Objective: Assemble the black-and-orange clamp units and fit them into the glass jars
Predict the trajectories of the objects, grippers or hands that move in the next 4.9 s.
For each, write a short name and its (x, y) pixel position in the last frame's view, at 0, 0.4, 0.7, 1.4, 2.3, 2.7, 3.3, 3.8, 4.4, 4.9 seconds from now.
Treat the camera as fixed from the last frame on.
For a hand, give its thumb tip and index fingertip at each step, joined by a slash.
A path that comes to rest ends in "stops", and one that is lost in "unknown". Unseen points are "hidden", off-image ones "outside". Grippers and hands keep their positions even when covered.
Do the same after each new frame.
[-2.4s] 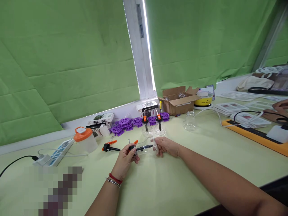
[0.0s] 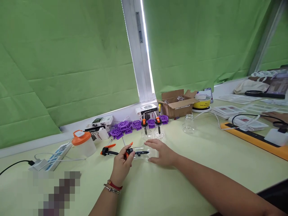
black-and-orange clamp unit: (131, 153) (135, 140) (132, 134) (131, 127) stops
clear glass jar: (147, 153) (142, 150) (135, 146) (134, 138) stops
black-and-orange clamp unit: (107, 151) (107, 151) (107, 151) (110, 154) (115, 156) (115, 156) (119, 155) (129, 157) (133, 159) (134, 159)
clear glass jar: (189, 124) (189, 124) (189, 124) (189, 124) (187, 123) (190, 115) (153, 143) (151, 152) (149, 156) (150, 156)
left hand: (133, 152)/(131, 146) (128, 150)/(121, 140) (107, 151)/(104, 146) (109, 155)/(110, 153) (116, 150)/(115, 159) (120, 151)/(115, 157) (120, 147)/(120, 154) (131, 149)/(129, 156) (134, 150)/(134, 156) (136, 152)/(135, 157)
right hand: (150, 159)/(145, 143) (144, 157)/(143, 142) (136, 151)/(139, 140) (134, 142)/(139, 134) (180, 129)/(191, 125) (180, 121)/(194, 116) (164, 148)/(155, 135) (160, 160)/(150, 144) (157, 168)/(148, 148) (157, 168)/(148, 148)

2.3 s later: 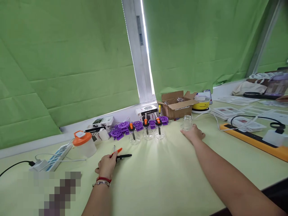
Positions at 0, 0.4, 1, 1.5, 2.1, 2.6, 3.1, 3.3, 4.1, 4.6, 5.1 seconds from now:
black-and-orange clamp unit: (116, 157) (116, 156) (120, 156) (130, 158) (134, 159) (135, 160) (135, 159) (136, 160) (136, 161) (136, 160) (139, 159)
clear glass jar: (187, 124) (190, 116) (154, 143) (152, 152) (150, 156) (150, 156) (150, 155) (150, 156) (150, 156) (151, 158) (154, 157)
left hand: (117, 151)/(116, 160) (121, 152)/(116, 158) (121, 147)/(121, 154) (131, 149)/(129, 156) (135, 150)/(135, 157) (137, 152)/(136, 157) (136, 153)/(138, 157) (137, 152)/(139, 157) (138, 153)/(138, 158) (138, 153)/(139, 156) (141, 155)/(141, 157)
right hand: (180, 130)/(191, 126) (180, 122)/(193, 117) (164, 149)/(156, 136) (161, 161)/(151, 145) (158, 169)/(149, 149) (158, 168)/(149, 149) (158, 167)/(149, 149) (158, 167)/(149, 149) (158, 165)/(148, 150) (155, 169)/(151, 148) (152, 149)/(153, 150)

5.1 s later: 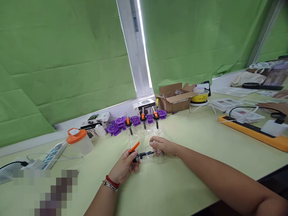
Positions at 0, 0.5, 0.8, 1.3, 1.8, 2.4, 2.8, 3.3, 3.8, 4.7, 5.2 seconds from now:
black-and-orange clamp unit: (135, 156) (132, 152) (133, 152) (132, 154) (133, 154) (133, 154) (131, 152) (133, 154) (132, 153) (133, 154) (131, 152)
clear glass jar: (151, 153) (146, 147) (147, 146) (147, 147) (148, 149) (148, 150) (146, 147) (148, 150) (147, 149) (148, 150) (145, 147)
left hand: (138, 151)/(138, 153) (134, 149)/(134, 151) (133, 148)/(134, 152) (131, 146)/(137, 154) (134, 149)/(136, 152) (135, 151)/(136, 153) (134, 150)/(134, 152) (135, 153)/(135, 154) (134, 152)/(134, 153) (135, 153)/(134, 154) (132, 151)/(133, 152)
right hand: (150, 144)/(150, 145) (155, 155)/(148, 136) (157, 156)/(149, 137) (156, 154)/(148, 138) (156, 153)/(149, 139) (154, 135)/(149, 143) (155, 151)/(148, 135) (152, 140)/(153, 146) (153, 137)/(151, 143) (152, 137)/(151, 145) (156, 153)/(149, 135)

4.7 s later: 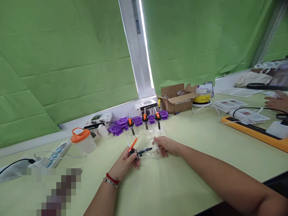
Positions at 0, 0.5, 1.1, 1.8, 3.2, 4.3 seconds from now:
black-and-orange clamp unit: (135, 154) (133, 152) (134, 154) (132, 153) (128, 154) (128, 154)
right hand: (153, 137)/(153, 145) (158, 153)/(151, 135) (153, 141)/(157, 146) (155, 152)/(149, 135) (156, 152)/(149, 136) (153, 146)/(150, 143)

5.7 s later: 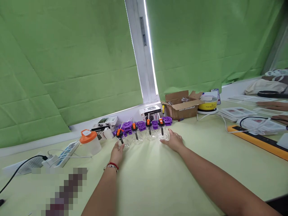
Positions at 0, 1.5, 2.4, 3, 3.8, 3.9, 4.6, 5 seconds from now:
black-and-orange clamp unit: (161, 123) (147, 148) (132, 157) (131, 156) (131, 156) (131, 156) (131, 156) (126, 155)
clear glass jar: (163, 134) (150, 163) (135, 179) (134, 177) (133, 175) (133, 175) (132, 175) (129, 171)
left hand: (123, 143)/(119, 141) (146, 167)/(133, 153) (134, 157)/(133, 151) (132, 153)/(132, 153) (130, 152)/(133, 157) (131, 152)/(134, 157) (130, 152)/(134, 158) (124, 151)/(129, 155)
right hand: (162, 139)/(169, 129) (149, 171)/(158, 155) (147, 142)/(150, 148) (148, 142)/(150, 146) (147, 143)/(148, 145) (146, 143)/(148, 145) (146, 143)/(149, 147) (150, 145)/(149, 145)

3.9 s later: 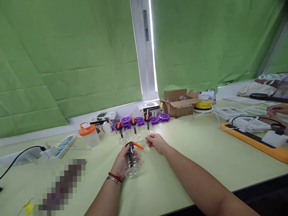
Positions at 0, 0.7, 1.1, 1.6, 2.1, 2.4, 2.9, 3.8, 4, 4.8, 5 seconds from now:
black-and-orange clamp unit: (130, 148) (130, 148) (126, 147) (124, 146) (122, 144) (123, 144) (125, 149) (127, 154) stops
clear glass jar: (132, 165) (131, 165) (129, 161) (131, 160) (132, 159) (136, 156) (140, 157) (142, 155) (142, 154) (140, 148) (142, 151)
left hand: (130, 145)/(132, 149) (129, 145)/(133, 150) (124, 143)/(128, 148) (123, 143)/(129, 147) (122, 143)/(125, 144) (123, 145)/(122, 141) (124, 145)/(124, 141) (126, 145)/(127, 152) unknown
right hand: (145, 137)/(146, 139) (144, 137)/(147, 141) (148, 139)/(147, 139) (140, 142)/(142, 142) (141, 139)/(143, 140) (139, 143)/(135, 152) (138, 160)/(137, 150) (142, 147)/(142, 145) (142, 149)/(141, 145) (146, 149)/(144, 138) (146, 143)/(142, 143)

